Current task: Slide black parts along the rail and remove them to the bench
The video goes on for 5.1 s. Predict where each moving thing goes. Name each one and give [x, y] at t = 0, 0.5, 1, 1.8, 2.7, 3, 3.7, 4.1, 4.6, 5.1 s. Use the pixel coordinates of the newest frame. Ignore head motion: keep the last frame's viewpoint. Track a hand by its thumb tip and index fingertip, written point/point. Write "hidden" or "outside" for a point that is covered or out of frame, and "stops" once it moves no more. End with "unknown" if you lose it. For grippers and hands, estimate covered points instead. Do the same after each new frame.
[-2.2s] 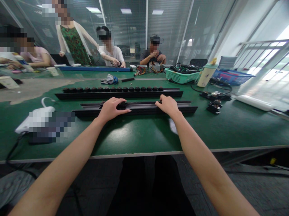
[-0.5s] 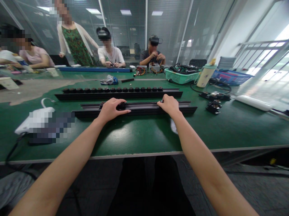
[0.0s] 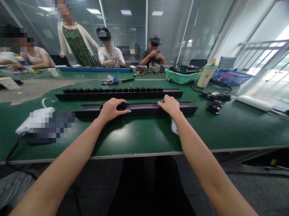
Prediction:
small black plastic part: [164, 101] [164, 101] [164, 101] [165, 101] [166, 101] [167, 101] [167, 101] [169, 101] [170, 101] [171, 101]
right hand: [160, 102]/[164, 101] [160, 102]/[164, 101] [160, 102]/[164, 101] [161, 102]/[164, 101] [162, 102]/[166, 101] [162, 102]/[167, 101] [163, 102]/[167, 101] [164, 102]/[168, 101] [166, 102]/[169, 101] [168, 102]/[171, 101]

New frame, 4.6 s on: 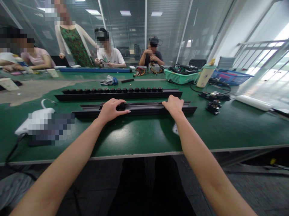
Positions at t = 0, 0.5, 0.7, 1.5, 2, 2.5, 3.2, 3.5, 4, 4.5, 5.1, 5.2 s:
small black plastic part: [169, 101] [171, 101] [172, 101] [173, 102] [173, 102] [173, 101] [174, 101] [174, 101] [175, 101] [177, 101] stops
right hand: [165, 102]/[169, 101] [168, 102]/[170, 101] [169, 102]/[172, 101] [171, 102]/[173, 102] [171, 102]/[173, 101] [170, 103]/[173, 99] [168, 103]/[172, 102] [169, 102]/[172, 102] [170, 101]/[173, 102] [173, 101]/[176, 102] stops

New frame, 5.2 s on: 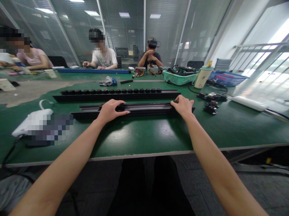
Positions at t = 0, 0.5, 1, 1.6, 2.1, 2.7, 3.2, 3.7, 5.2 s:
small black plastic part: [177, 101] [179, 101] [180, 101] [181, 101] [182, 101] [185, 101] [187, 102] [189, 101] [221, 114]
right hand: [173, 102]/[175, 102] [174, 102]/[177, 103] [175, 101]/[178, 103] [176, 101]/[179, 102] [179, 101]/[180, 102] [181, 101]/[182, 102] [182, 101]/[184, 102] [185, 101]/[186, 102] [209, 100]/[215, 99]

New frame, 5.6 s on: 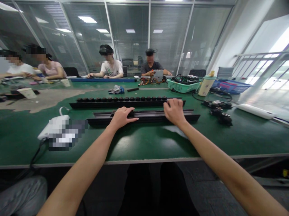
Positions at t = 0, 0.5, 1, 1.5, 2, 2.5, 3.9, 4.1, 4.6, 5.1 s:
left hand: [138, 119]/[134, 109] [132, 118]/[131, 103] [128, 116]/[130, 113] [130, 117]/[131, 113] [131, 117]/[131, 113] [132, 117]/[131, 112] stops
right hand: [166, 108]/[165, 107] [126, 114]/[129, 107] [127, 113]/[131, 112] [129, 113]/[132, 112] [129, 113]/[132, 112] [129, 112]/[132, 112] [132, 111]/[134, 112] stops

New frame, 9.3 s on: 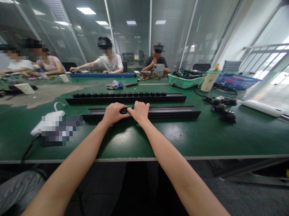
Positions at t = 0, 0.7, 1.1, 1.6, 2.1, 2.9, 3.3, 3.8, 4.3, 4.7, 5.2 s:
right hand: [131, 107]/[134, 107] [131, 107]/[135, 106] [131, 106]/[136, 106] [131, 106]/[136, 106] [131, 106]/[137, 106] [132, 106]/[137, 106] [133, 106]/[138, 106] [133, 105]/[139, 106] stops

